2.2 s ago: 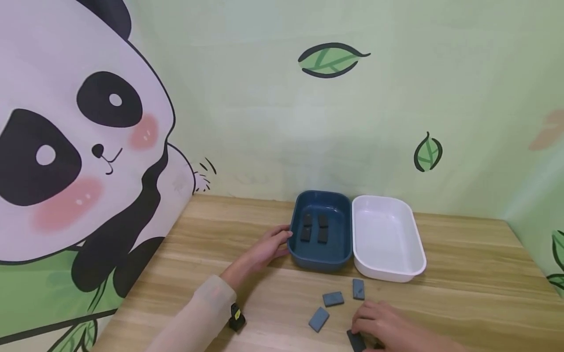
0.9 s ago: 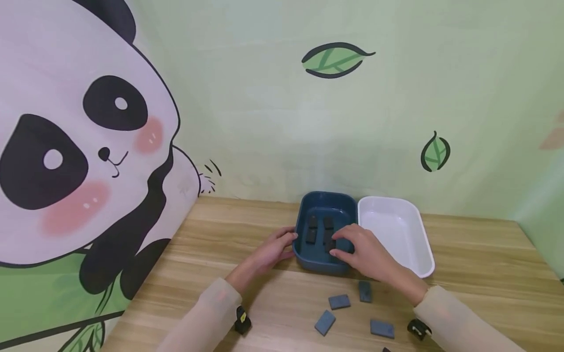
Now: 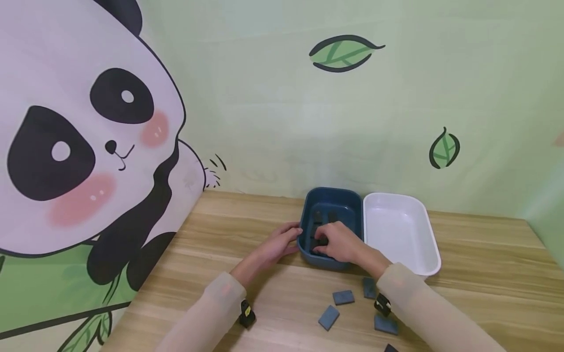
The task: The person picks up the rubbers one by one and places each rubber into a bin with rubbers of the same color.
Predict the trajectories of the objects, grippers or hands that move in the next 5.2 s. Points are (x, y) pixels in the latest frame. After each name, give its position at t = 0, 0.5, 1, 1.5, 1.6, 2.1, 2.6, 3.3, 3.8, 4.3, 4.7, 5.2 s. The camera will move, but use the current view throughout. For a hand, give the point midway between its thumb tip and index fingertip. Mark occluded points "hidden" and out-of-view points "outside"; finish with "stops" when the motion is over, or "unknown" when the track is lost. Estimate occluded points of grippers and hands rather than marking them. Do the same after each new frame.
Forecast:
black rubber: (390, 349) (390, 349) (390, 349) (390, 349) (390, 349) (390, 349) (390, 349) (387, 351) (383, 351) (359, 295) (338, 245) (334, 246)
right hand: (309, 239) (308, 240) (308, 241) (316, 236) (320, 237) (354, 286) (376, 332) (369, 343) (365, 342) (349, 286) (331, 241) (322, 242)

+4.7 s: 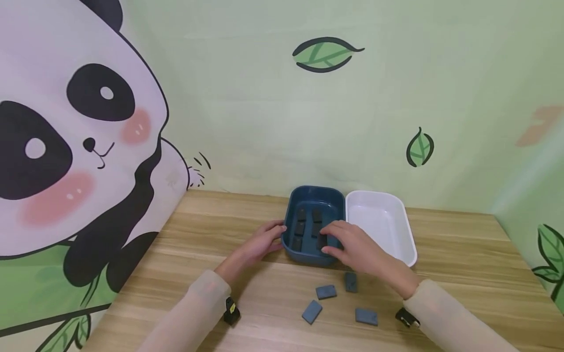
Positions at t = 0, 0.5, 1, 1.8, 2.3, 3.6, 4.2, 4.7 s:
left hand: (283, 220) (283, 220) (283, 220) (283, 220) (283, 220) (273, 207) (305, 227) (308, 284)
right hand: (315, 237) (306, 239) (307, 241) (306, 239) (306, 240) (323, 225) (373, 222) (403, 215)

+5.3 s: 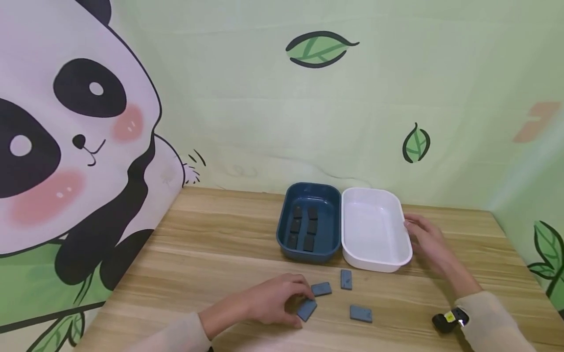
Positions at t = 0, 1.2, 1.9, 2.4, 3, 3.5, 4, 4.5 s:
blue-gray rubber: (307, 309) (309, 310) (349, 257) (354, 224) (361, 218) (360, 221) stops
left hand: (304, 301) (306, 300) (342, 252) (347, 220) (354, 214) stops

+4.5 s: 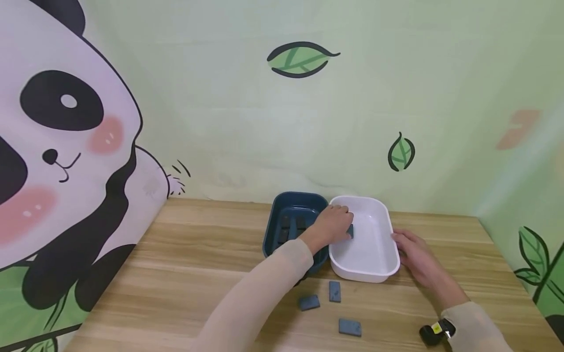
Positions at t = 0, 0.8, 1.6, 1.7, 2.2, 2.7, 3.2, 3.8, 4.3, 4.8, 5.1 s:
blue-gray rubber: (308, 302) (308, 302) (308, 302) (308, 302) (308, 302) (308, 302) (308, 302) (308, 304) (307, 304) (330, 309) (350, 293)
left hand: (342, 224) (342, 226) (348, 223) (351, 221) (345, 245) (316, 267) (304, 297) (305, 296) (304, 298) (325, 302) (343, 286)

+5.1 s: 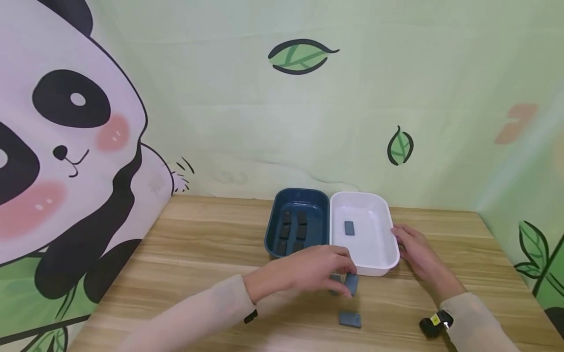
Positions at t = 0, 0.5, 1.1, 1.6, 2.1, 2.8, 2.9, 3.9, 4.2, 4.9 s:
blue-gray rubber: (351, 285) (361, 226) (371, 215) (366, 225) stops
left hand: (343, 277) (354, 224) (362, 212) (359, 221) (356, 227) (356, 225) (357, 224) (346, 224) (338, 251) (332, 279)

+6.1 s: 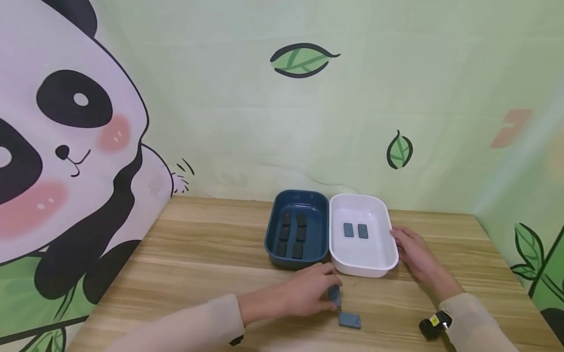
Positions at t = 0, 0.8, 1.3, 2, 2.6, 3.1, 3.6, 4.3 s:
blue-gray rubber: (335, 295) (352, 246) stops
left hand: (332, 286) (346, 242) (347, 241) (344, 243) (346, 243) (352, 239) (348, 289) (350, 316)

